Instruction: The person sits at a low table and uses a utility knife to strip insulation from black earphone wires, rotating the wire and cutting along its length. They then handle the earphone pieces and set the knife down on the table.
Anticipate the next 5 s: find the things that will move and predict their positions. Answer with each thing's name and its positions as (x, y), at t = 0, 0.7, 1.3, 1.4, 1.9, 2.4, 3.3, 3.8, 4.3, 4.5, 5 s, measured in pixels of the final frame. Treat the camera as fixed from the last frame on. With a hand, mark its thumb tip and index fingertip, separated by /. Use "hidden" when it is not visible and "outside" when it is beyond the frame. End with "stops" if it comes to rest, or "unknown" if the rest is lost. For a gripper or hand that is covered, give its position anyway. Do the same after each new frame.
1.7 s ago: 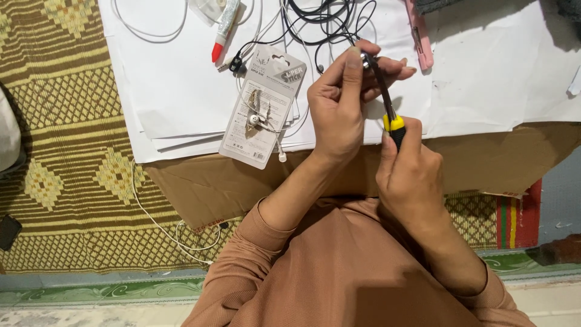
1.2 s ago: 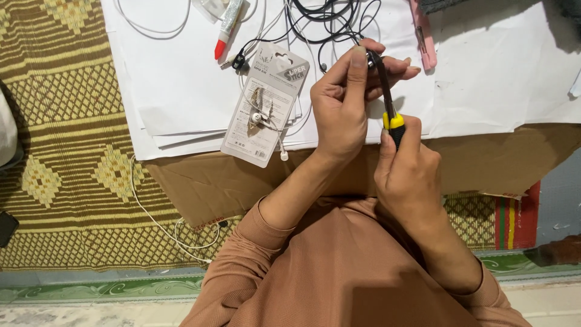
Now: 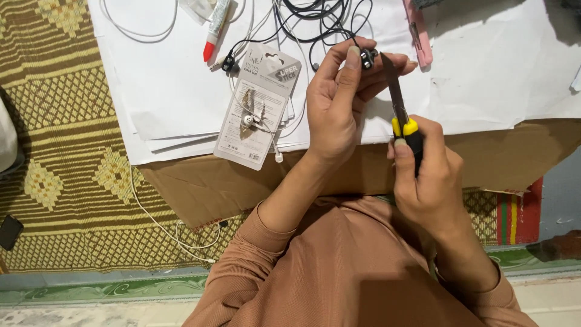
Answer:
yellow and black utility knife: (406, 129) (393, 117) (379, 106) (377, 98) (374, 100) (380, 100) (389, 102) (386, 99) (384, 97) (385, 97) (391, 103)
black wired earphones: (368, 58) (370, 58) (362, 51) (360, 49) (355, 48) (364, 51) (366, 42) (364, 46) (364, 50) stops
left hand: (351, 62)/(371, 50) (357, 69)/(366, 53) (355, 60)/(365, 53) (353, 58)/(362, 51) (350, 59)/(358, 56) (357, 58)/(366, 60) (354, 52)/(368, 49) (357, 55)/(366, 51) (357, 59)/(364, 57) stops
right hand: (398, 142)/(402, 118) (387, 131)/(396, 103) (374, 123)/(388, 91) (372, 117)/(387, 86) (369, 118)/(382, 88) (374, 119)/(382, 94) (384, 120)/(398, 89) (381, 110)/(390, 92) (380, 112)/(382, 95) (381, 111)/(379, 98) (388, 116)/(373, 115)

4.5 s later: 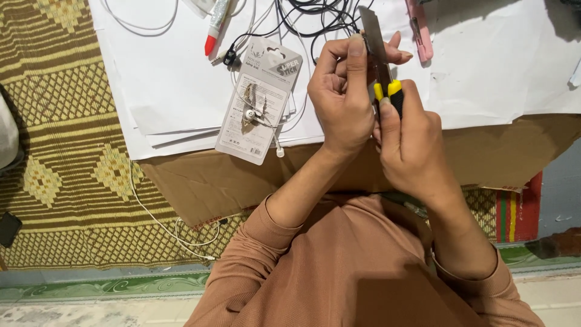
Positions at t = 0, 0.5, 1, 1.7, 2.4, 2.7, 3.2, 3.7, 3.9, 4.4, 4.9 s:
yellow and black utility knife: (389, 91) (394, 97) (436, 16) (436, 16) (436, 16) (436, 16) (436, 16) outside outside outside outside
black wired earphones: (368, 43) (366, 47) (365, 48) (376, 46) (387, 47) (382, 49) (386, 50) outside outside outside outside
left hand: (361, 51)/(371, 49) (360, 54)/(371, 50) (348, 51)/(369, 43) (364, 48)/(381, 36) (378, 53)/(391, 39) (378, 51)/(381, 59) (366, 44)/(389, 32) outside outside outside outside
right hand: (384, 105)/(382, 92) (391, 110)/(376, 110) (438, 9)/outside (387, 29)/(367, 43) (397, 30)/(377, 48) (381, 33)/(385, 57) (400, 31)/(387, 59) (434, 35)/(478, 4) (451, 31)/(475, 0) outside outside

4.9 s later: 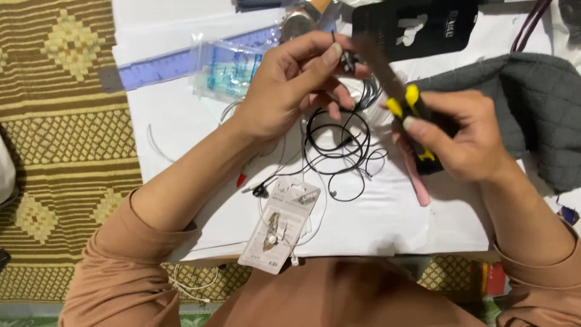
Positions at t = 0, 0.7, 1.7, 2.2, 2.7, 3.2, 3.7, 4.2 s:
yellow and black utility knife: (409, 107) (410, 102) (407, 102) (404, 102) (400, 102) (399, 95) (398, 96) (392, 97)
black wired earphones: (348, 60) (351, 44) (349, 43) (347, 40) (345, 41) (342, 40) (347, 38) (340, 36)
left hand: (333, 56)/(356, 45) (341, 41)/(360, 27) (337, 44)/(345, 50) (328, 30)/(347, 32) (329, 36)/(338, 42) (327, 32)/(336, 39) (339, 46)/(345, 33) (335, 41)/(344, 22)
right hand: (407, 129)/(393, 113) (412, 123)/(406, 105) (407, 126)/(405, 113) (404, 120)/(413, 90) (401, 118)/(412, 88) (400, 115)/(406, 95) (395, 119)/(381, 115) (389, 121)/(381, 124)

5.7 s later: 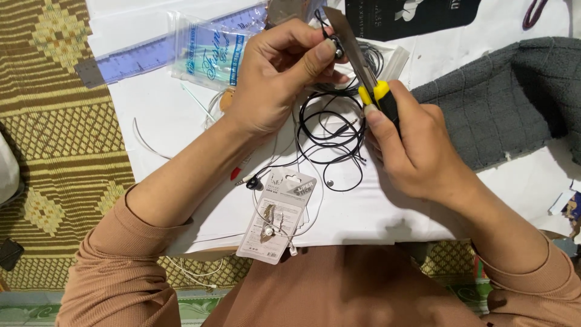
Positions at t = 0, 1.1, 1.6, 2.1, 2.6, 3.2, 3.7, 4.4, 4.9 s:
left hand: (330, 53)/(332, 51) (323, 45)/(329, 44) (334, 53)/(339, 41) (332, 50)/(329, 48) (324, 44)/(330, 35) (324, 47)/(324, 48) (327, 49)/(326, 51) (326, 47)/(327, 47) (329, 47)/(324, 51)
right hand: (372, 114)/(370, 115) (371, 115)/(359, 122) (371, 115)/(360, 118) (369, 114)/(359, 118) (368, 115)/(361, 116) (369, 119)/(360, 128) (372, 122)/(359, 128) (371, 117)/(360, 125) (371, 116)/(359, 123)

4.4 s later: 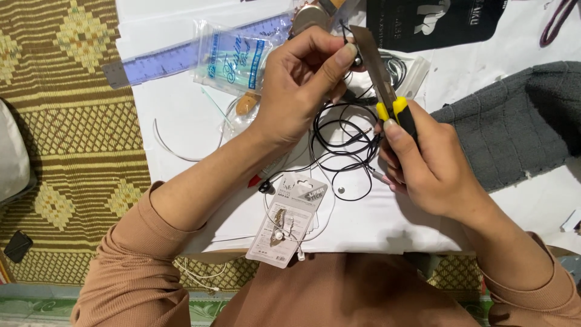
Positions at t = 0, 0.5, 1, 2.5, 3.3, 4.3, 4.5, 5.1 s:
left hand: (350, 58)/(350, 58) (353, 58)/(347, 61) (350, 55)/(349, 61) (348, 51)/(348, 55) (353, 53)/(356, 57) (357, 60)/(364, 49) (357, 56)/(368, 46) (354, 58)/(354, 58)

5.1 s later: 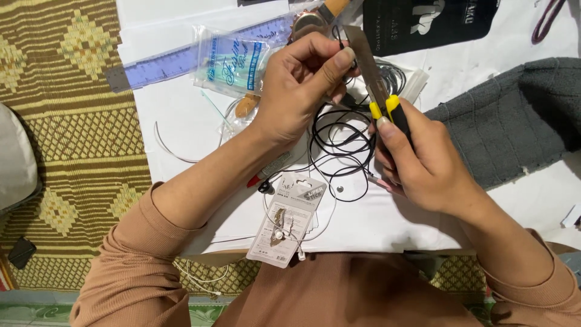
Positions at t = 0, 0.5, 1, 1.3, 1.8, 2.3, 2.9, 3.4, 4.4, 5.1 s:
black wired earphones: (352, 61) (344, 55) (352, 65) (345, 56) (345, 54) (348, 61) (348, 57) (342, 54) (346, 54) (346, 49)
left hand: (348, 60)/(348, 60) (340, 53)/(345, 52) (350, 67)/(348, 69) (342, 56)/(344, 58) (339, 50)/(345, 55) (345, 56)/(348, 68) (343, 53)/(347, 60) (337, 50)/(344, 55) (339, 49)/(356, 39) (333, 44)/(353, 27)
right hand: (383, 125)/(370, 133) (383, 130)/(369, 137) (382, 127)/(369, 136) (382, 130)/(368, 138) (382, 129)/(369, 137) (379, 126)/(366, 141) (382, 121)/(366, 134) (380, 131)/(372, 124) (382, 136)/(378, 114) (386, 127)/(398, 87)

